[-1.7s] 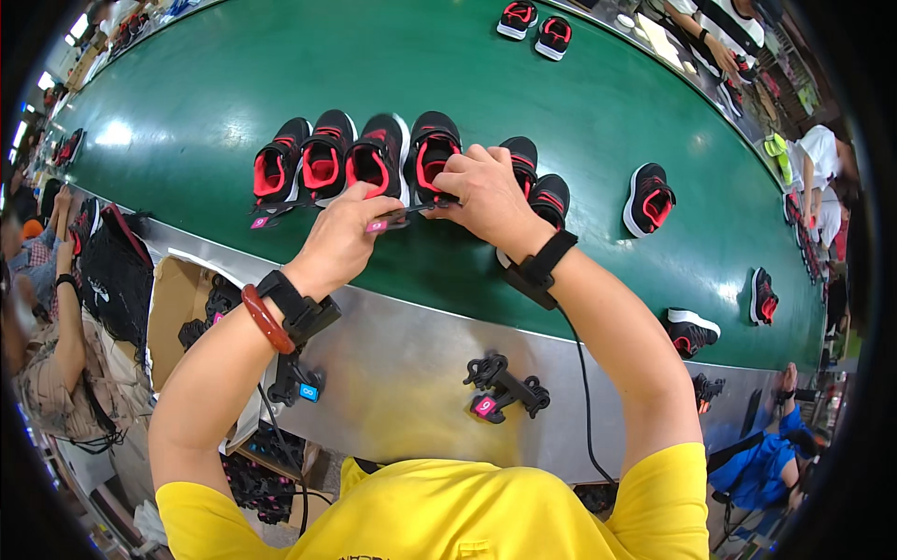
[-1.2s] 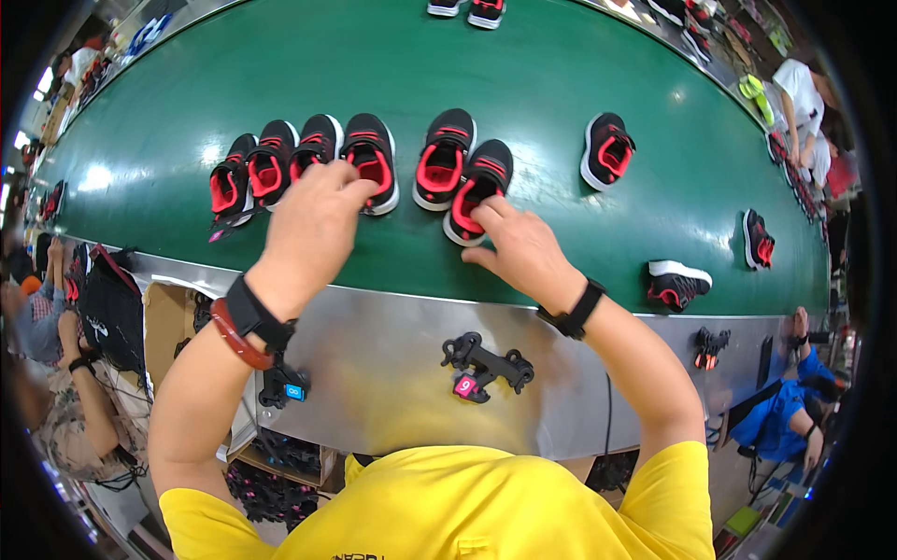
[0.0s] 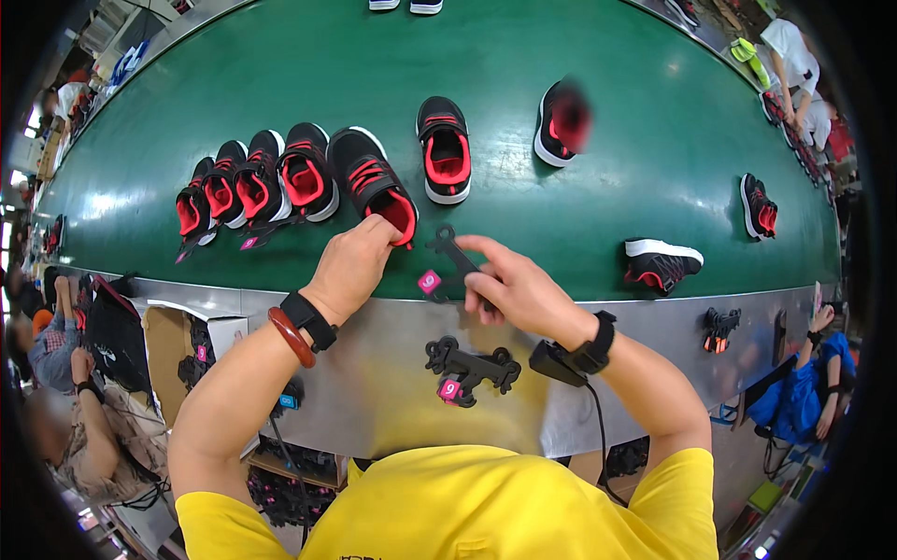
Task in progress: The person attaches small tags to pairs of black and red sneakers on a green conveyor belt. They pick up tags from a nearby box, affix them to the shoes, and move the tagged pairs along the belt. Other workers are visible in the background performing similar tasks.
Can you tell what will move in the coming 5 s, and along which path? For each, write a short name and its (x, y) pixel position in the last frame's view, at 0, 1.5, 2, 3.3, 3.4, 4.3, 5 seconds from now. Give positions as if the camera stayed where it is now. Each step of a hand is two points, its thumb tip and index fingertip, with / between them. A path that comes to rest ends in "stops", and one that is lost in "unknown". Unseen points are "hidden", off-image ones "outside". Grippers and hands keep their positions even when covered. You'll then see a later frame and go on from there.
black and red sneaker: (374, 183) (372, 180) (380, 154) (388, 169) stops
black and red sneaker: (562, 123) (562, 123) (562, 123) (519, 173) (524, 175) (499, 177) (501, 173)
black and red sneaker: (662, 265) (662, 265) (662, 265) (593, 187) (581, 181) (574, 177) (574, 177)
black hanger tag with pink label: (453, 262) (430, 229) (425, 213) (426, 222) stops
black hanger tag with pink label: hidden (516, 364) (516, 364) (516, 364) (516, 364) (534, 260) (531, 251)
left hand: (391, 245)/(396, 236) (383, 248)/(407, 223) (381, 237)/(411, 204) (509, 220)/(520, 204) (515, 220)/(527, 202) (502, 236)/(504, 223) (520, 241)/(546, 219)
right hand: (473, 282)/(462, 260) (461, 220)/(467, 198) (456, 201)/(446, 173) (596, 194)/(590, 191) (581, 191)/(578, 184) (568, 269)/(559, 260) (553, 244)/(545, 257)

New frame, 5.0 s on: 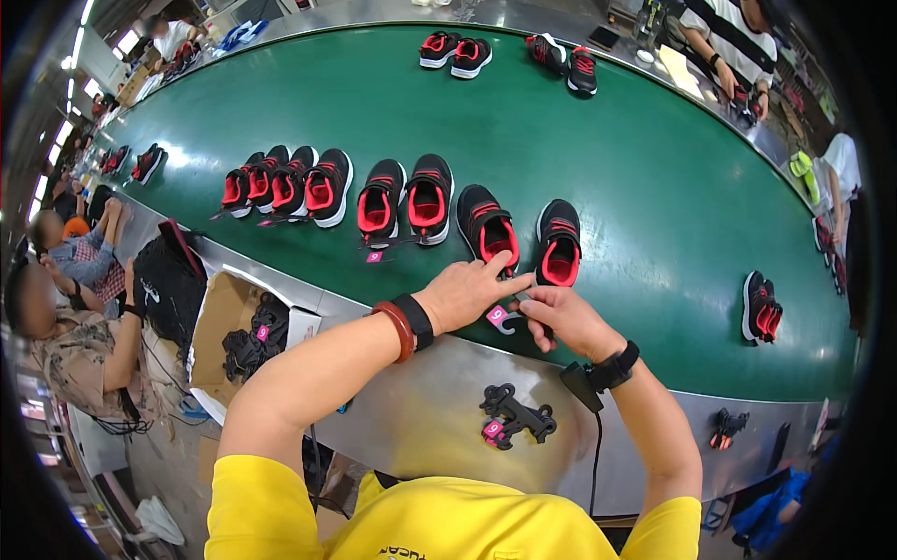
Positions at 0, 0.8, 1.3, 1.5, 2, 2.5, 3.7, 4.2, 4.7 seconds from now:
black and red sneaker: (488, 228) (463, 228) (491, 213) (458, 215) (439, 216) (443, 211) (423, 209) stops
black and red sneaker: (558, 242) (555, 231) (526, 222) (480, 223) stops
black and red sneaker: (754, 308) (754, 308) (754, 308) (754, 308) (744, 293) (720, 285) (604, 261) (590, 259) (589, 259)
black and red sneaker: (768, 312) (768, 312) (768, 312) (768, 312) (760, 303) (735, 291) (602, 255) stops
black hanger tag with pink label: (510, 307) (502, 283) (488, 268) (452, 283) (433, 273) (444, 273) (423, 264) stops
black hanger tag with pink label: (516, 414) (516, 414) (516, 414) (516, 414) (516, 414) (516, 414) (527, 406) (567, 371) (575, 329)
left hand: (496, 293)/(522, 278) (462, 285)/(483, 278) (464, 277)/(484, 262) (437, 276)/(456, 263) (418, 270)/(437, 259) (425, 264)/(443, 258) (571, 294)/(576, 284) (561, 306)/(560, 300) (559, 305)/(558, 299)
right hand: (521, 300)/(513, 311) (540, 289)/(548, 276) (520, 269)/(526, 252) (544, 270)/(543, 248) (713, 324)/(735, 315) (692, 299)/(703, 298) (535, 419)/(543, 403) (579, 367)/(574, 361) (584, 342)/(577, 320)

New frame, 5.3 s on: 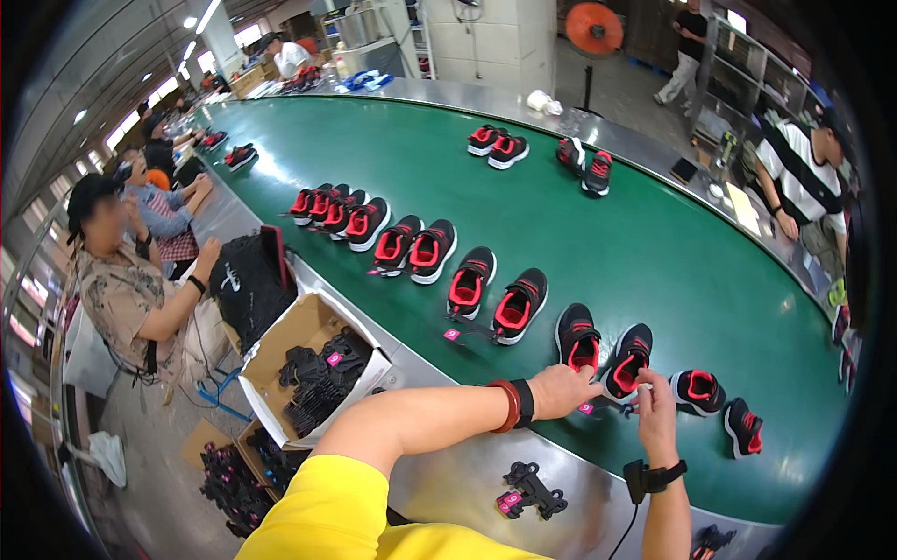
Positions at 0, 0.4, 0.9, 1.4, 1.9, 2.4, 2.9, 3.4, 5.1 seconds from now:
black and red sneaker: (577, 340) (571, 339) (571, 331) (595, 318) (625, 334) stops
black and red sneaker: (626, 361) (628, 357) (629, 350) (615, 330) (662, 351) stops
black and red sneaker: (697, 391) (697, 391) (697, 391) (697, 391) (697, 391) (700, 385) (668, 367) (648, 350) (617, 331)
black and red sneaker: (743, 427) (743, 427) (743, 427) (743, 427) (735, 407) (713, 405) (673, 378) (633, 361) (633, 361)
black hanger tag with pink label: (603, 402) (590, 390) (580, 383) (565, 365) (544, 350) (522, 335) (501, 320) stops
black hanger tag with pink label: (533, 491) (533, 491) (533, 491) (533, 491) (533, 491) (533, 491) (533, 491) (510, 464) (587, 390)
left hand: (578, 400)/(591, 388) (559, 390)/(572, 385) (547, 382)/(560, 374) (539, 363)/(562, 358) (607, 361)/(632, 359) (639, 362)/(646, 360) (615, 368)/(632, 362) (585, 369)/(593, 367) (572, 372)/(603, 371)
right hand: (637, 391)/(637, 377) (610, 393)/(622, 382) (598, 389)/(612, 382) (583, 372)/(594, 354) (728, 429)/(741, 415) (697, 426)/(707, 422) (634, 420)/(652, 403) (514, 475)/(524, 462) (599, 396)/(592, 382)

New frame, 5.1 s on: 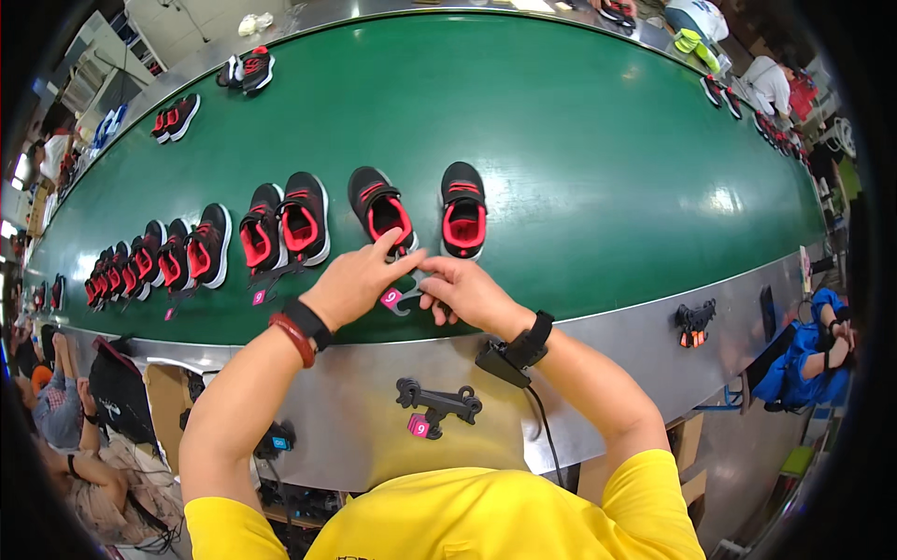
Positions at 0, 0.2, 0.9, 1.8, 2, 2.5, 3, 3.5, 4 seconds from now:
black and red sneaker: (381, 210) (391, 208) (343, 212) (347, 201) (343, 200) (310, 217) stops
black and red sneaker: (462, 209) (462, 209) (422, 189) (416, 199) (387, 203) stops
black and red sneaker: hidden hidden hidden (531, 165) (531, 165) (531, 165) (531, 165) (531, 165) (511, 173)
black hanger tag with pink label: (408, 286) (419, 282) (367, 244) (351, 250) (347, 249) (317, 264) stops
black hanger tag with pink label: (437, 405) (437, 405) (437, 405) (437, 405) (437, 405) (437, 405) (437, 405) (446, 405) (495, 383)
left hand: (382, 276)/(412, 254) (395, 278)/(402, 261) (340, 247)/(350, 238) (328, 253)/(345, 238) (320, 255)/(344, 229) (290, 296)/(321, 245) (358, 355)/(375, 341) (465, 232)/(489, 208) (502, 211)/(509, 209)
right hand: (424, 284)/(411, 271) (456, 260)/(447, 244) (395, 245)/(408, 239) (426, 257)/(421, 231) (454, 278)/(457, 260) (470, 299)/(469, 289) (454, 361)/(453, 340) (466, 398)/(462, 392) (495, 372)/(496, 362)

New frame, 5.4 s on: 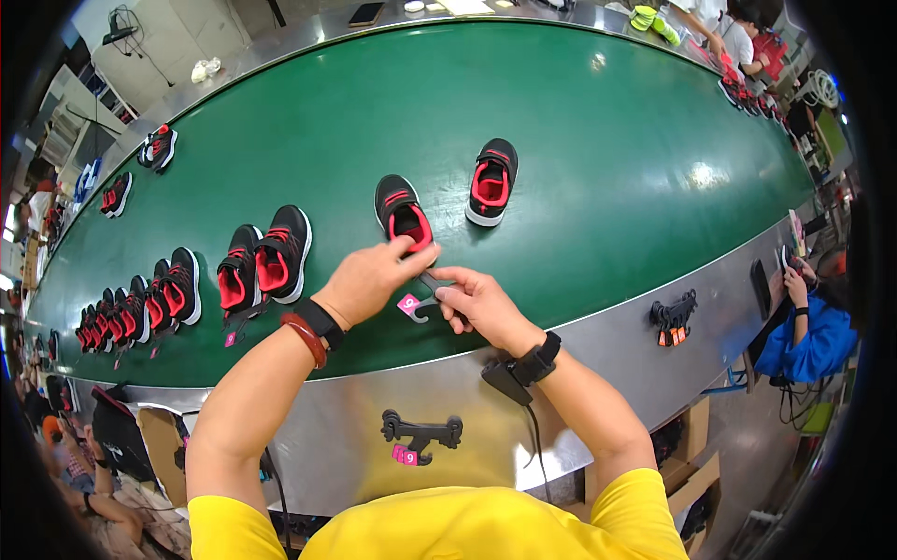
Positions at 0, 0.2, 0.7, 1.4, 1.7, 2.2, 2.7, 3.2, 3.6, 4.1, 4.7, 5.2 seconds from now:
black and red sneaker: (404, 217) (395, 225) (390, 227) (374, 237) (373, 230) (366, 233) (344, 246) (287, 273) stops
black and red sneaker: (492, 181) (492, 181) (462, 206) (440, 212) (404, 223) (385, 230) (330, 259) stops
black hanger tag with pink label: (428, 293) (428, 282) (422, 268) (407, 280) (406, 297) (399, 295) (374, 294) (298, 331) stops
left hand: (401, 278)/(423, 261) (395, 281)/(416, 264) (388, 277)/(409, 261) (394, 289)/(404, 275) (396, 294)/(405, 278) (391, 282)/(394, 271) (375, 291)/(381, 245) (411, 401)/(415, 385) (393, 388)/(401, 378) (392, 401)/(403, 394) (380, 415)/(389, 416) (377, 418)/(387, 418)
right hand: (436, 297)/(425, 290) (459, 245)/(461, 227) (459, 260)/(467, 247) (439, 263)/(440, 251) (437, 261)/(432, 246) (438, 268)/(416, 232) (497, 336)/(491, 312) (506, 327)/(498, 305) (529, 303)/(518, 300) (535, 302)/(525, 315) (507, 325)/(501, 332) (607, 167)/(620, 160)

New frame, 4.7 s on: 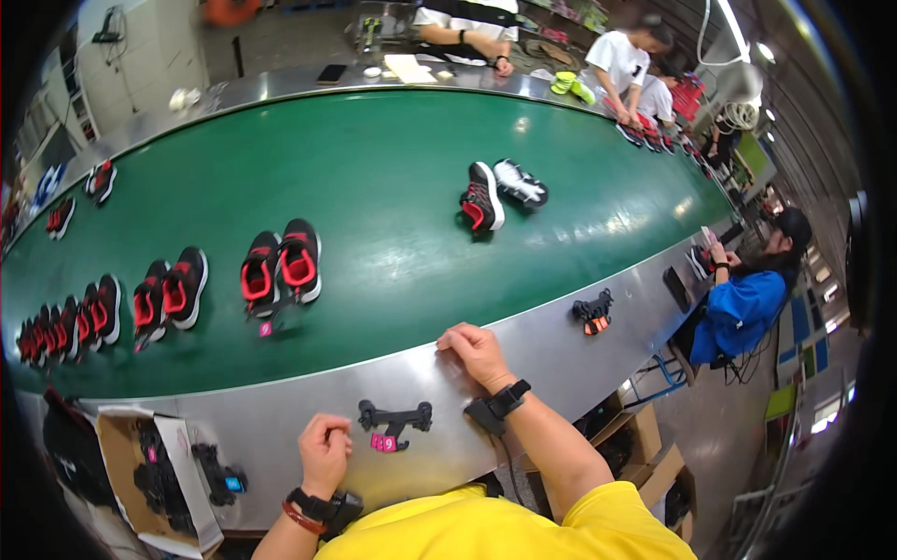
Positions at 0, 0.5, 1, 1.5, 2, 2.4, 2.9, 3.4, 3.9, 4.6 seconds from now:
black and red sneaker: (481, 197) (481, 197) (481, 197) (481, 197) (459, 196) (443, 211) (426, 224) (370, 272) (365, 271) (344, 281)
black and red sneaker: (520, 183) (517, 190) (504, 193) (499, 200) (486, 201) (479, 203) (466, 212) (413, 251) (406, 259) (406, 259)
black hanger tag with pink label: (394, 420) (394, 420) (394, 420) (394, 420) (394, 420) (394, 420) (394, 420) (394, 420) (403, 414) (403, 329)
left hand: (336, 428)/(346, 428) (334, 432)/(344, 431) (342, 437)/(354, 436) (352, 431)/(363, 429) (348, 427)/(361, 424) (346, 426)/(359, 424) (351, 424)/(361, 428) (352, 417)/(362, 414) (376, 309)/(376, 286) (367, 326)/(367, 319)
right hand: (447, 337)/(442, 344) (524, 211)/(535, 205) (509, 202)/(522, 189) (468, 213)/(482, 202) (452, 212)/(464, 207) (453, 212)/(450, 214) (444, 227)/(447, 219) (390, 299)/(398, 273) (426, 421)/(423, 402) (413, 343)/(400, 321)

